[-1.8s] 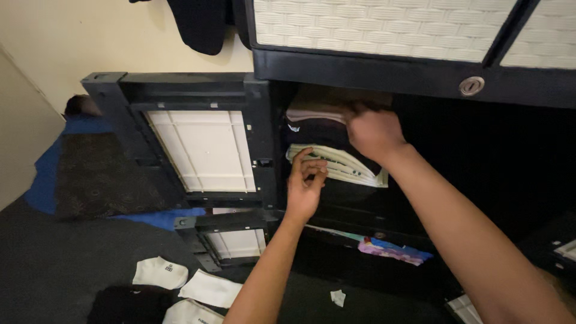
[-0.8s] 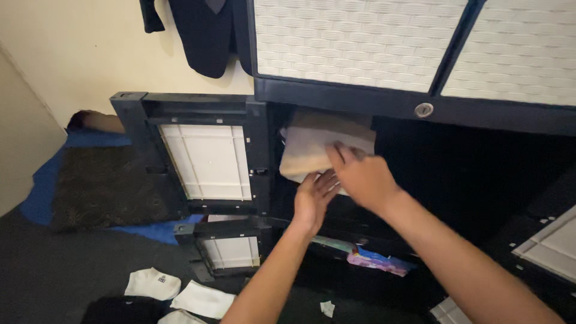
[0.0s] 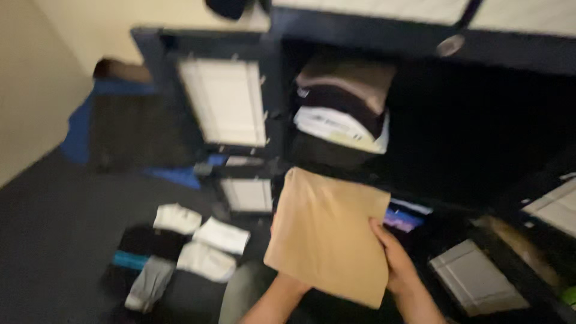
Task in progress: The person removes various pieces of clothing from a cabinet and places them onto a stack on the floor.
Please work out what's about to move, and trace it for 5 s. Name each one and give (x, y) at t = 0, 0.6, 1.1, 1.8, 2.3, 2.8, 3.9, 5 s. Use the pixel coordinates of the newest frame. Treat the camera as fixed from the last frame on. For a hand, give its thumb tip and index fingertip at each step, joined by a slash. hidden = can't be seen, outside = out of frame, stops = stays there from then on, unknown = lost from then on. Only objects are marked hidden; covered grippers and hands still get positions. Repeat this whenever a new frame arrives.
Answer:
folded beige shirt: (329, 234) outside outside outside outside stops
folded beige shirt: (347, 79) (347, 79) (347, 79) (347, 79) (347, 79) (347, 79) (359, 72) (382, 126)
left hand: (296, 219)/(329, 215) outside/(200, 323) outside outside outside (237, 281)/(232, 264) (361, 94)/(370, 83) (349, 145)/(332, 116)
right hand: (374, 221)/(360, 214) (264, 301)/(259, 274) outside outside outside (349, 232)/(347, 220) (395, 146)/(397, 131) (402, 139)/(405, 128)

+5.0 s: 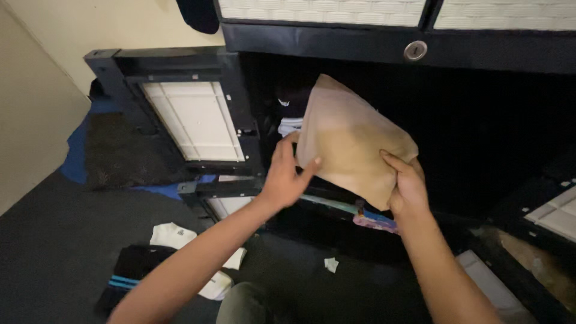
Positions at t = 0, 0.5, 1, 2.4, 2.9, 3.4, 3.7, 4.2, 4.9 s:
folded beige shirt: (353, 144) (350, 199) (185, 304) outside outside outside stops
folded brown shirt: hidden (317, 109) (317, 109) (317, 109) (317, 109) (317, 109) (317, 109) (317, 109) (337, 94)
left hand: (323, 162)/(305, 131) (308, 169)/(315, 159) (156, 299)/(164, 273) outside outside outside outside (287, 237)/(285, 219) (307, 104)/(315, 81)
right hand: (384, 152)/(390, 138) (386, 184)/(400, 159) (238, 259)/(237, 222) outside outside outside outside (358, 220)/(356, 203) (369, 115)/(367, 107)

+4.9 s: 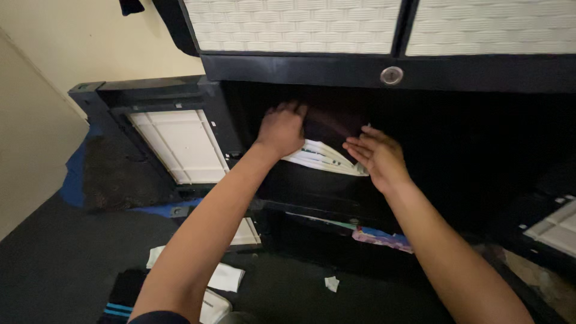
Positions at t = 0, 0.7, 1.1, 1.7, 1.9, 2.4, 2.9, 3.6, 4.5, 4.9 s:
folded brown shirt: (328, 117) (330, 113) (325, 136) (325, 224) (325, 226) (333, 241) (309, 267) outside outside outside
left hand: (297, 128)/(303, 103) (296, 120)/(302, 116) (300, 157)/(310, 136) (288, 264)/(312, 244) (298, 265)/(272, 217) (296, 225)/(298, 223) (279, 245)/(284, 236) outside outside outside
right hand: (365, 137)/(363, 127) (360, 120)/(371, 112) (391, 154)/(390, 141) (391, 254)/(392, 222) (382, 244)/(388, 221) (380, 249)/(391, 223) (346, 263)/(367, 218) outside outside outside

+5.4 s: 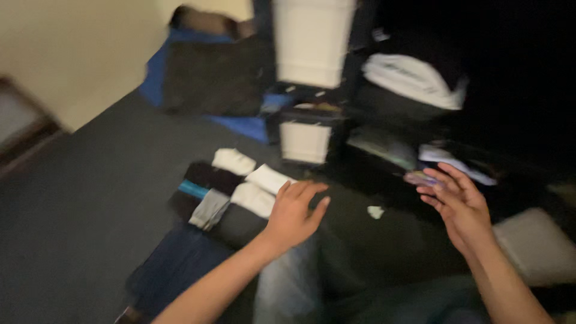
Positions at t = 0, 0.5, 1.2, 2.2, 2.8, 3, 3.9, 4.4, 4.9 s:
folded black shirt with white print: (419, 50) (443, 48) (443, 44) (450, 81) (467, 96) (472, 109) (338, 207) (180, 306) outside
left hand: (324, 201)/(321, 185) (436, 67)/(443, 50) (432, 36)/(441, 28) (419, 49)/(411, 60) (447, 50)/(440, 65) (448, 76)/(447, 79) (314, 192)/(307, 172) (164, 307)/(145, 295) outside
right hand: (437, 188)/(438, 163) (501, 112)/(505, 94) (487, 69)/(485, 60) (497, 77)/(518, 72) (513, 103)/(541, 90) (511, 126)/(544, 104) (370, 206)/(381, 162) (231, 268)/(216, 228) outside/(184, 297)

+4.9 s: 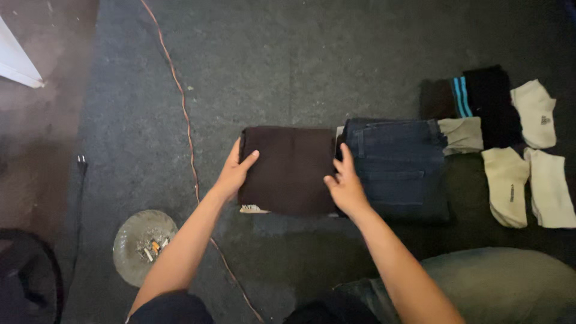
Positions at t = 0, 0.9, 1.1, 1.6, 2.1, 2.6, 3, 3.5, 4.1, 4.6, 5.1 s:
folded black shirt with white print: (289, 171) (305, 154) stops
folded plain black shirt: hidden hidden hidden hidden hidden hidden hidden hidden outside outside (527, 232)
left hand: (257, 154)/(252, 137) (305, 193)/(304, 165) (309, 196)/(308, 163) (485, 225)/(520, 183) outside unknown
right hand: (327, 177)/(342, 145) (328, 217)/(321, 184) (322, 215)/(323, 184) outside outside outside outside unknown

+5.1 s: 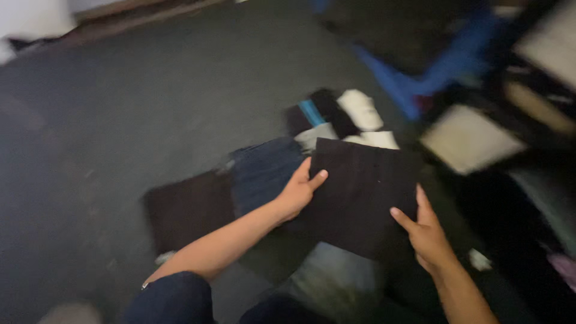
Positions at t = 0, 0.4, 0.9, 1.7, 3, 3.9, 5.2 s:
folded plain black shirt: (360, 198) (232, 201) (197, 218) (195, 225) hidden hidden hidden
left hand: (326, 171)/(327, 156) (204, 193)/(201, 181) (165, 219)/(163, 211) (171, 233)/(146, 230) outside outside outside
right hand: (390, 208)/(406, 177) (265, 199)/(270, 169) (232, 217)/(234, 188) (241, 232)/(233, 208) outside outside outside

